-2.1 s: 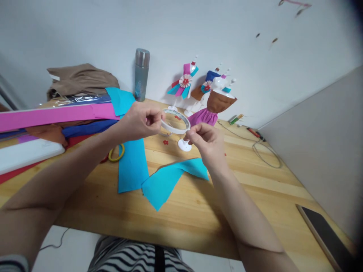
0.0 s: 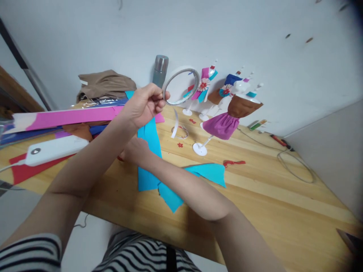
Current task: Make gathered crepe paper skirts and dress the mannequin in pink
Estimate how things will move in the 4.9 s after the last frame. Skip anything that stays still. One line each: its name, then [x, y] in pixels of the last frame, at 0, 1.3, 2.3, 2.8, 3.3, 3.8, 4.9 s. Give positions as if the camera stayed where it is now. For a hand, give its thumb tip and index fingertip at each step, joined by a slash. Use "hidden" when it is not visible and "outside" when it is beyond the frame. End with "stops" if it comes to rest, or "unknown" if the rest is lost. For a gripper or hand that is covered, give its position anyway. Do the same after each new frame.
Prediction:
white double-sided tape roll: [181, 85] [199, 112] [198, 107] [199, 110] [200, 111] [200, 119] [192, 141]
red and yellow scissors: hidden [215, 159] [194, 172] [161, 167] [150, 161] stops
cut turquoise crepe paper piece: [196, 174] [196, 174] [196, 174] [196, 174] [196, 174] [196, 174] [184, 191]
thin white tape backing strip: [176, 123] [192, 135] [175, 146] stops
left hand: [162, 95]/[157, 96] [178, 114]/[171, 118] [177, 109]/[171, 115] [177, 111]/[175, 114] [180, 112]/[175, 115] [183, 116]/[179, 121] [184, 133]/[185, 138]
right hand: [119, 152]/[118, 148] [215, 149]/[191, 155] [178, 181]/[174, 174] [156, 169]/[156, 164] [163, 164]/[156, 162] [173, 169]/[162, 171] [168, 177]/[169, 182]

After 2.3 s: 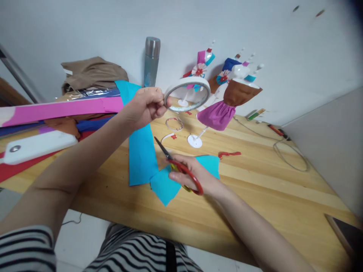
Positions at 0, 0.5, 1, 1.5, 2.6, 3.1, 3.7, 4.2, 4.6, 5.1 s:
white double-sided tape roll: [187, 94] [188, 98] [190, 98] [190, 108] [183, 133] [181, 131] [178, 126] [177, 125] [177, 125] [186, 129]
red and yellow scissors: [179, 168] [148, 162] [135, 157] stops
cut turquoise crepe paper piece: [170, 183] [170, 183] [170, 183] [170, 183] [173, 186] [175, 183] [185, 165] [199, 160] [202, 156] [198, 158]
left hand: [165, 98]/[158, 105] [165, 100]/[161, 102] [168, 101]/[162, 104] [172, 106]/[166, 111] [174, 125]/[176, 130] [173, 122]/[175, 127] [173, 119]/[171, 124] unknown
right hand: [167, 176]/[165, 168] [148, 163]/[148, 158] [155, 158]/[148, 156] [165, 163]/[153, 165] [160, 170]/[161, 176] [170, 166]/[168, 172] [184, 149]/[184, 145] [197, 136]/[198, 133] [198, 137]/[198, 136] [194, 148]/[196, 148]

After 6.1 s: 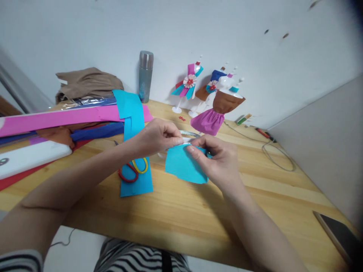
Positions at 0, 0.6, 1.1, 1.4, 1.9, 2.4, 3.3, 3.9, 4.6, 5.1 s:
white double-sided tape roll: [188, 137] [188, 136] [188, 135] [187, 135] [188, 135] [187, 129] [188, 131] [186, 132] [183, 130] [179, 125]
cut turquoise crepe paper piece: [186, 164] [189, 163] [191, 162] [189, 161] [187, 162] [184, 160] [185, 158] [182, 159] [186, 159] [185, 152]
left hand: [182, 140]/[180, 145] [178, 142]/[180, 147] [176, 136]/[175, 147] [181, 138]/[175, 147] [179, 140]/[177, 146] [172, 134]/[171, 141] [174, 136]/[173, 142] [174, 135]/[168, 144] [177, 138]/[175, 144] [177, 135]/[171, 141]
right hand: [188, 146]/[191, 152] [190, 144]/[193, 150] [190, 144]/[195, 150] [189, 143]/[194, 150] [187, 143]/[192, 151] [189, 144]/[188, 149] [188, 141]/[186, 142] [186, 142]/[187, 146] [188, 143]/[186, 140] [188, 138]/[194, 123]

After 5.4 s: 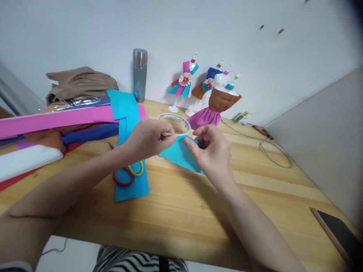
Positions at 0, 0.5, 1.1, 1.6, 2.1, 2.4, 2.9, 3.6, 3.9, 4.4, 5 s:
white double-sided tape roll: [174, 125] [175, 124] [174, 122] [173, 122] [173, 122] [173, 123] [172, 122] [172, 131] [172, 132] [175, 133] [176, 134]
cut turquoise crepe paper piece: [181, 154] [183, 157] [183, 159] [186, 161] [181, 159] [179, 159] [184, 157] [178, 160] stops
left hand: [172, 134]/[166, 142] [175, 135]/[168, 142] [176, 134]/[167, 141] [176, 136]/[166, 142] [175, 133]/[168, 140] [175, 133]/[169, 140] [171, 131]/[169, 137] [169, 138]/[166, 145] [171, 139]/[167, 147] [172, 145]/[170, 150] [171, 144]/[171, 151]
right hand: [185, 139]/[193, 136] [186, 140]/[189, 146] [184, 139]/[185, 145] [184, 139]/[184, 145] [182, 142]/[182, 143] [181, 144]/[179, 145] [182, 143]/[186, 144] [179, 149]/[182, 149] [179, 147]/[181, 150] [182, 146]/[186, 152] [180, 146]/[190, 153]

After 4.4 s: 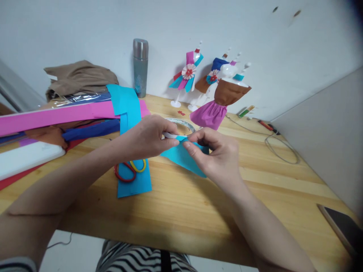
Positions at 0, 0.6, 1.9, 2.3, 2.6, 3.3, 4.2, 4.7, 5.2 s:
white double-sided tape roll: [179, 128] [180, 129] [178, 127] [177, 127] [179, 126] [178, 121] stops
left hand: [175, 141]/[173, 146] [174, 140]/[175, 147] [178, 134]/[171, 142] [177, 134]/[172, 143] [180, 134]/[175, 143] [181, 132]/[175, 137] [181, 132]/[175, 138] [181, 133]/[176, 138] [182, 135]/[175, 143]
right hand: [185, 142]/[190, 148] [184, 142]/[195, 149] [187, 138]/[190, 138] [186, 140]/[189, 145] [188, 139]/[190, 143] [187, 140]/[189, 144] [186, 140]/[186, 143] [187, 137]/[192, 143] [188, 137]/[196, 144]

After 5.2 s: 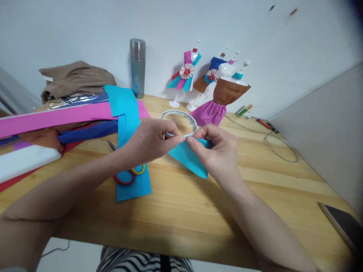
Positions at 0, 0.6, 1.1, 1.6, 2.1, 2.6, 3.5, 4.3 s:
white double-sided tape roll: [179, 123] [176, 124] [177, 124] [178, 125] [179, 125] [182, 119] [186, 112] [180, 122]
cut turquoise crepe paper piece: [188, 156] [184, 152] [185, 153] [186, 151] [188, 149] [189, 145] [190, 143] [186, 153]
left hand: [181, 136]/[174, 144] [175, 133]/[172, 140] [174, 133]/[172, 140] [176, 135]/[174, 143] [177, 136]/[173, 143] [182, 136]/[179, 108] [180, 156]/[171, 154] [179, 130]/[178, 125]
right hand: [188, 137]/[195, 144] [187, 138]/[197, 146] [188, 139]/[189, 144] [187, 138]/[192, 142] [186, 137]/[196, 139] [189, 130]/[192, 133] [195, 127]/[198, 130] [186, 136]/[186, 138]

